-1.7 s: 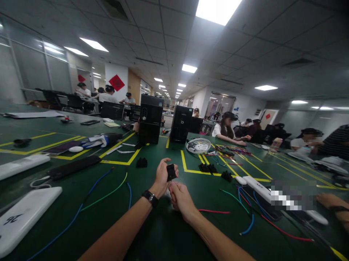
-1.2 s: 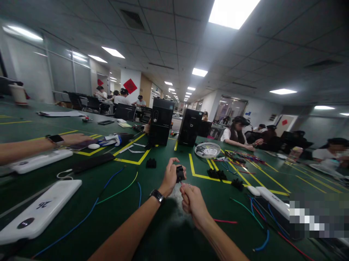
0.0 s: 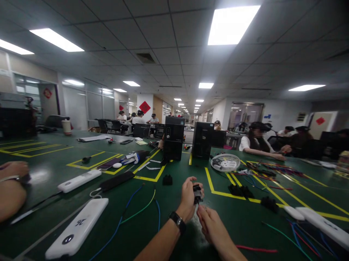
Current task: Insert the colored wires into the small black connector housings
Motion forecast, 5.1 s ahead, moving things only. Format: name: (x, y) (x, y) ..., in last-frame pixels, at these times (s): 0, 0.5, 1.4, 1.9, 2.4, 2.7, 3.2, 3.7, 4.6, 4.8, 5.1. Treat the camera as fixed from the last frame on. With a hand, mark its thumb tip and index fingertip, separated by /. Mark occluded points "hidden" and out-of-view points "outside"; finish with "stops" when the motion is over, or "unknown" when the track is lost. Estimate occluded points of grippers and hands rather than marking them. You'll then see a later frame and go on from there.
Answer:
small black connector housing: (197, 194) (196, 193) (199, 194) (200, 194) (199, 193) (199, 197) (200, 198) (201, 199) (208, 197) (211, 197) (213, 200)
red wire: (242, 247) (246, 249) (241, 242) (237, 242) (237, 240) (234, 238) (236, 237) (235, 236) (237, 236) (235, 238) (240, 235)

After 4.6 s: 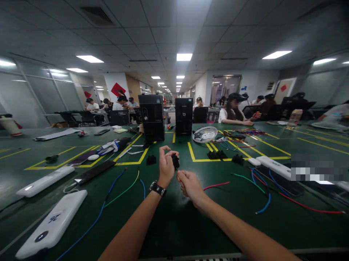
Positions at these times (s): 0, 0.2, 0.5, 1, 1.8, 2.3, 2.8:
small black connector housing: (176, 162) (178, 162) (181, 163) (181, 164) (176, 170) (182, 161) (185, 162)
red wire: (208, 187) (207, 189) (211, 186) (212, 186) (215, 187) (216, 185) (214, 178)
left hand: (172, 155)/(170, 150) (172, 156)/(170, 151) (174, 156)/(171, 151) (175, 156)/(174, 152) (172, 156)/(174, 157) (176, 150)/(178, 150) (183, 156)/(187, 159)
right hand: (177, 171)/(179, 180) (177, 172)/(179, 180) (179, 172)/(180, 180) (181, 172)/(182, 181) (187, 167)/(187, 177) (186, 167)/(182, 174) (191, 166)/(191, 176)

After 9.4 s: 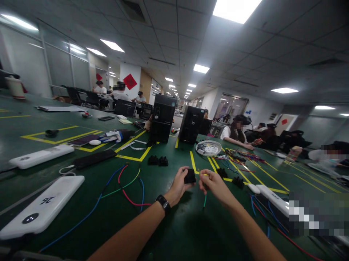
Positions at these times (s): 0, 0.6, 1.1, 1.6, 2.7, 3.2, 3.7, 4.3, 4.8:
green wire: (206, 196) (196, 199) (196, 200) (195, 197) hidden hidden hidden hidden hidden
left hand: (187, 170)/(188, 169) (186, 169)/(188, 164) (194, 179)/(191, 165) (192, 176)/(190, 163) (171, 197)/(168, 182) (155, 205)/(160, 187) (141, 186)/(147, 182) (187, 162)/(192, 167) (185, 168)/(189, 167)
right hand: (200, 173)/(200, 177) (191, 181)/(195, 185) (192, 180)/(196, 185) (192, 179)/(190, 185) (196, 178)/(194, 184) (195, 179)/(192, 186) (193, 181)/(189, 187) (192, 183)/(188, 191) (189, 187)/(186, 189)

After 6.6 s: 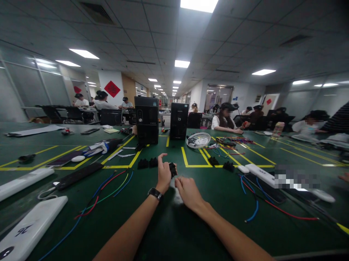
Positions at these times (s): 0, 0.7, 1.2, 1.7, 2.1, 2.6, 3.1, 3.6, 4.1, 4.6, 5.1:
small black connector housing: (173, 170) (171, 170) (174, 178) (174, 162) (174, 161) (163, 161) stops
small black connector housing: (213, 161) (213, 161) (213, 161) (213, 161) (213, 161) (213, 161) (213, 161) (214, 160) (207, 159) (173, 166) (168, 166)
blue wire: (257, 208) (257, 208) (257, 208) (257, 208) (257, 208) (257, 208) (257, 208) (258, 213) (256, 206) (187, 177) (201, 190)
left hand: (169, 162)/(167, 156) (168, 165)/(165, 159) (173, 165)/(175, 170) (175, 154)/(174, 157) (174, 161)/(175, 159) (164, 155)/(170, 147) (193, 148)/(194, 144) (215, 164)/(210, 155) (210, 166)/(208, 156) (175, 170)/(172, 160) (167, 165)/(168, 158)
right hand: (176, 179)/(174, 187) (173, 183)/(170, 188) (182, 175)/(179, 183) (182, 178)/(182, 184) (181, 181)/(182, 186) (165, 180)/(164, 189) (184, 180)/(181, 181) (246, 179)/(248, 180) (251, 166)/(249, 169) (186, 171)/(184, 179) (175, 175)/(175, 185)

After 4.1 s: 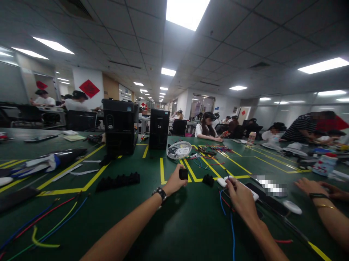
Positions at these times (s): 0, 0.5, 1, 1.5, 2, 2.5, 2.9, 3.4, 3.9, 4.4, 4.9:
small black connector housing: (183, 174) (134, 191) (126, 192) (129, 193) (133, 194) (137, 197) (125, 207) (129, 203) (127, 205) (130, 204) (130, 203)
blue wire: (233, 232) (148, 211) (165, 228) (169, 225) (171, 225) (175, 224) (168, 223) (165, 226) (169, 228) (170, 225) (166, 227)
left hand: (187, 182)/(185, 170) (139, 196)/(138, 180) (128, 190)/(131, 178) (136, 197)/(135, 182) (138, 198)/(134, 178) (141, 199)/(136, 180) (126, 184)/(137, 187) (129, 189)/(134, 182) (126, 190)/(130, 184) (128, 189)/(131, 183) (128, 190)/(128, 182)
right hand: (227, 181)/(225, 184) (150, 199)/(149, 208) (137, 204)/(138, 218) (136, 206)/(135, 223) (136, 208)/(133, 226) (138, 209)/(133, 221) (132, 219)/(125, 233) (132, 212)/(129, 229) (133, 214)/(129, 231) (133, 215)/(129, 233) (131, 217)/(128, 235)

